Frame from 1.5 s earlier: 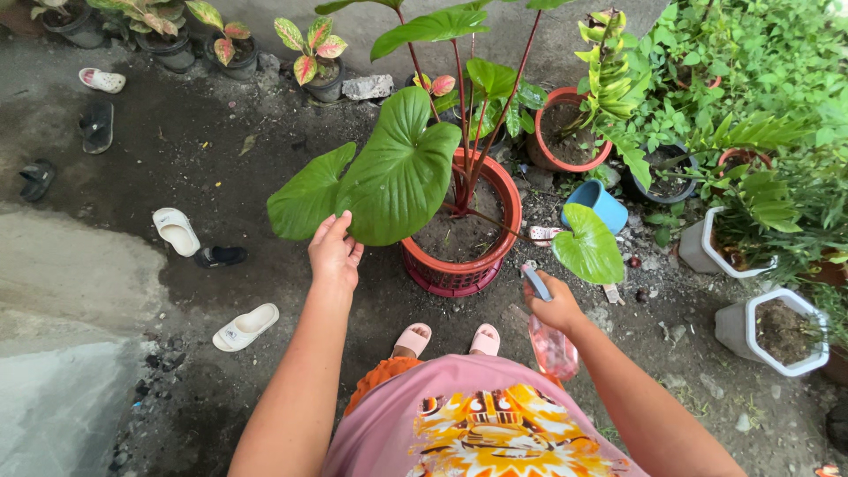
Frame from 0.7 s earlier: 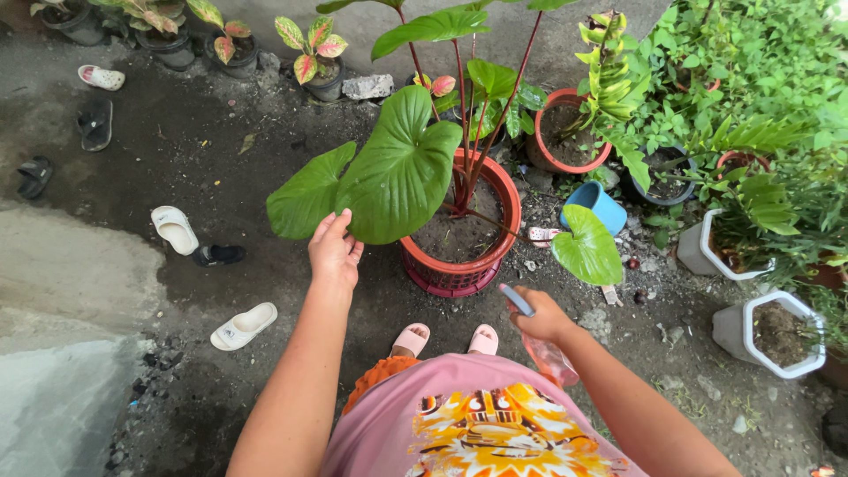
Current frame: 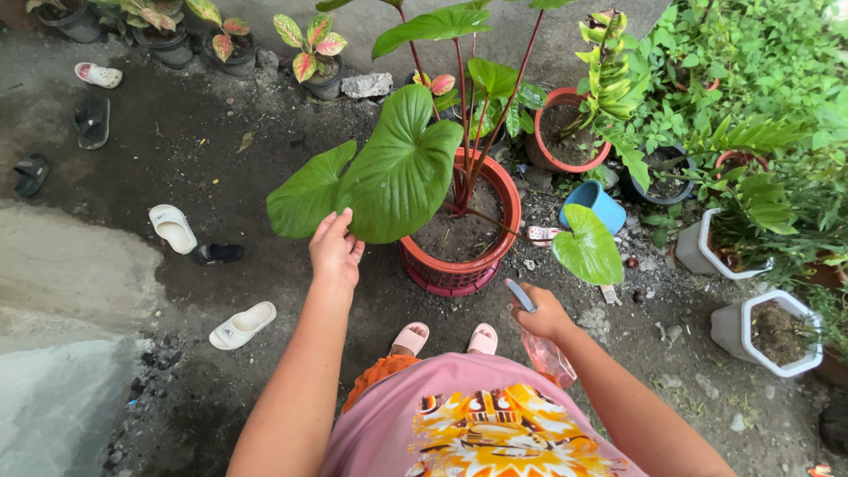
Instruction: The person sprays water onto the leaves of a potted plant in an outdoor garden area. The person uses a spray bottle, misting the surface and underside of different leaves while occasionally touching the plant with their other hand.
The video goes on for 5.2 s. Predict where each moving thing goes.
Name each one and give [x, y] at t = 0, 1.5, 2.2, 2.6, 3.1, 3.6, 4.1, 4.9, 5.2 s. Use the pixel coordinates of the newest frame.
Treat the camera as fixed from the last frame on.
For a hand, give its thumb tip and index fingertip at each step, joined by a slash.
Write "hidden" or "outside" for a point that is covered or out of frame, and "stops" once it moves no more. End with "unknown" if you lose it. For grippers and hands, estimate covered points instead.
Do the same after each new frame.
pink spray bottle: [542, 342] [636, 278] [599, 208] [608, 191] [593, 242] [554, 305] [564, 323] [627, 364] [632, 357]
left hand: [347, 212]/[340, 209] [361, 192]/[356, 187] [365, 189]/[362, 185] [351, 198]/[349, 194] [350, 201]/[347, 197] [353, 207]/[347, 202] [379, 203]/[375, 201] [535, 245]/[521, 233] [511, 239]/[507, 229]
right hand: [515, 311]/[517, 303] [605, 240]/[588, 227] [554, 174]/[546, 157] [573, 148]/[571, 135] [564, 204]/[561, 194] [531, 269]/[526, 258] [549, 288]/[545, 275] [608, 332]/[608, 317] [615, 333]/[612, 313]

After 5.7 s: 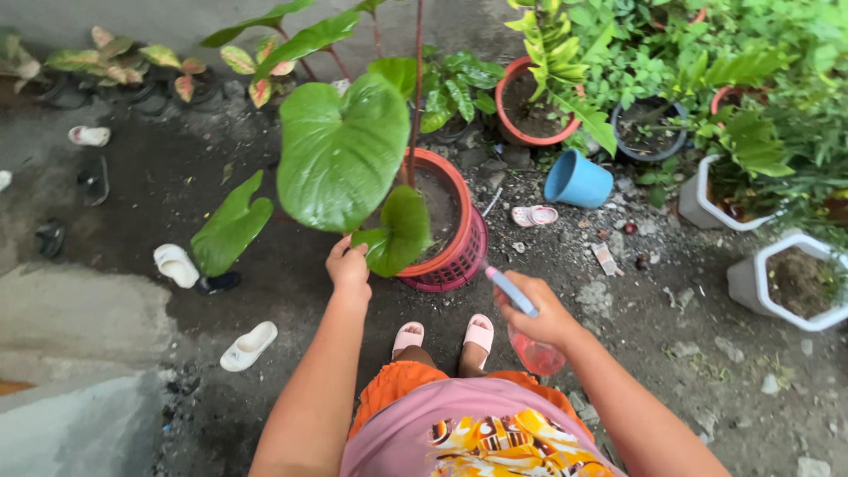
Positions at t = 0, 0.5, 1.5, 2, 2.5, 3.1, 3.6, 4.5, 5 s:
pink spray bottle: [530, 334] [531, 318] [521, 308] [514, 312] [504, 328] [522, 321] [528, 336] [528, 353] [518, 323]
left hand: [366, 245]/[356, 234] [358, 262]/[348, 254] [397, 238]/[394, 228] [306, 176]/[320, 170] [291, 217]/[283, 198] [263, 255]/[255, 237] [261, 265]/[252, 247] [274, 269]/[264, 250] [284, 268]/[273, 243]
right hand: [506, 309]/[498, 293] [512, 288]/[507, 276] [508, 276]/[496, 246] [497, 282]/[483, 263] [479, 303]/[462, 286] [500, 288]/[493, 279] [495, 309]/[487, 297] [493, 324]/[491, 315] [490, 292]/[481, 283]

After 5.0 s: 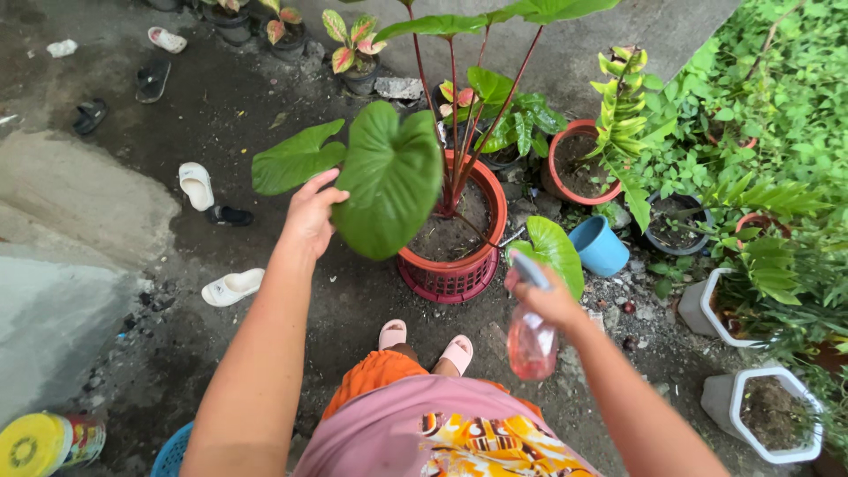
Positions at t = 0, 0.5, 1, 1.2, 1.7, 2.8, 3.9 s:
pink spray bottle: [531, 329] [580, 246] [622, 161] [618, 150] [591, 156] [613, 198] [501, 303]
left hand: [342, 195]/[338, 171] [412, 141]/[393, 122] [394, 18]/[395, 37] [407, 2]/[405, 35] [419, 34]/[417, 19] [407, 53]/[406, 33] [460, 128]/[463, 135]
right hand: [515, 291]/[509, 281] [566, 205]/[558, 174] [589, 117]/[574, 104] [580, 111]/[571, 91] [558, 117]/[552, 97] [592, 144]/[588, 138] [510, 262]/[521, 247]

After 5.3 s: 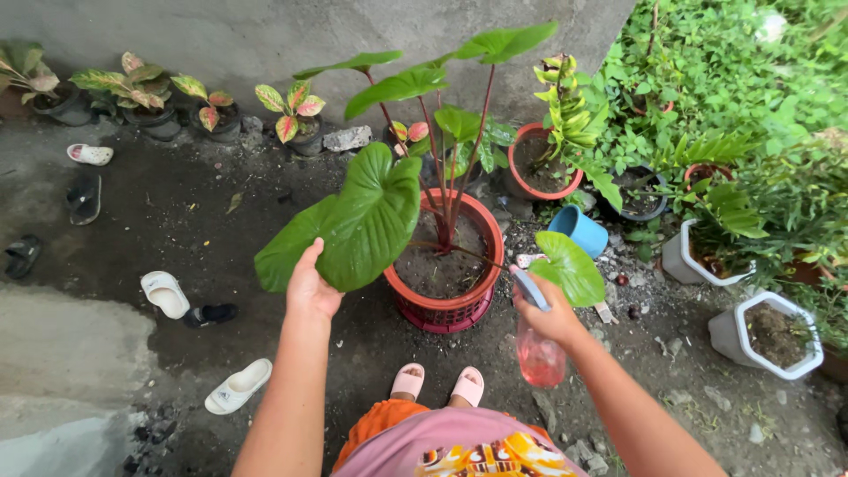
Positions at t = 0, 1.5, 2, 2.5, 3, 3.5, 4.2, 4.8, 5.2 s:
pink spray bottle: [538, 342] [561, 276] [557, 272] [544, 305] [524, 303] [499, 297] [454, 291] [315, 348] [256, 361]
left hand: [319, 240]/[334, 235] [329, 246]/[338, 241] [332, 246]/[342, 243] [340, 239]/[350, 239] [339, 236]/[352, 236] [354, 225]/[363, 225] [475, 328]/[461, 268] [337, 335]/[346, 275] [277, 341]/[284, 315]
right hand: [520, 300]/[516, 290] [540, 235]/[533, 224] [541, 229]/[537, 223] [528, 265]/[528, 258] [501, 269]/[491, 248] [480, 281]/[480, 239] [408, 298]/[472, 247] [334, 353]/[336, 278] [355, 337]/[361, 300]

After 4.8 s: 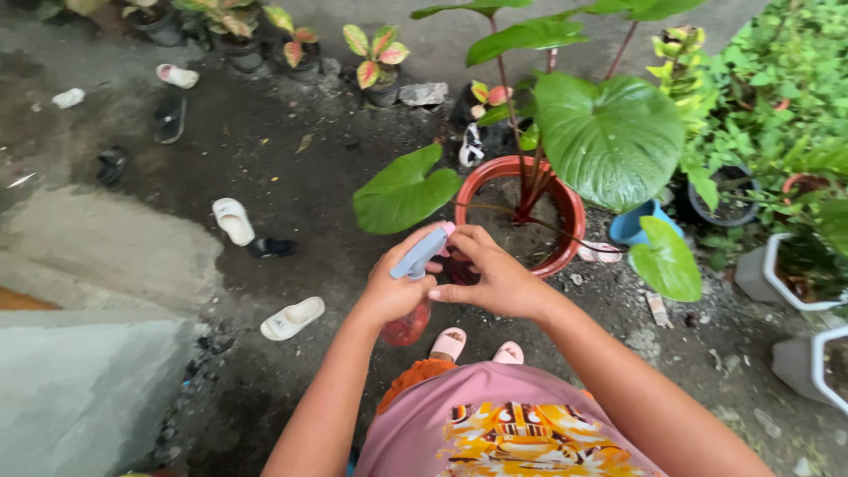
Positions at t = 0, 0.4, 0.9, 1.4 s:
pink spray bottle: [409, 291] [347, 297] [445, 274] [559, 305]
left hand: [432, 283]/[445, 226] [368, 281]/[375, 258] [464, 241]/[453, 213] [583, 323]/[577, 255]
right hand: [434, 297]/[439, 226] [444, 288]/[447, 254] [460, 295]/[461, 233] [563, 275]/[584, 237]

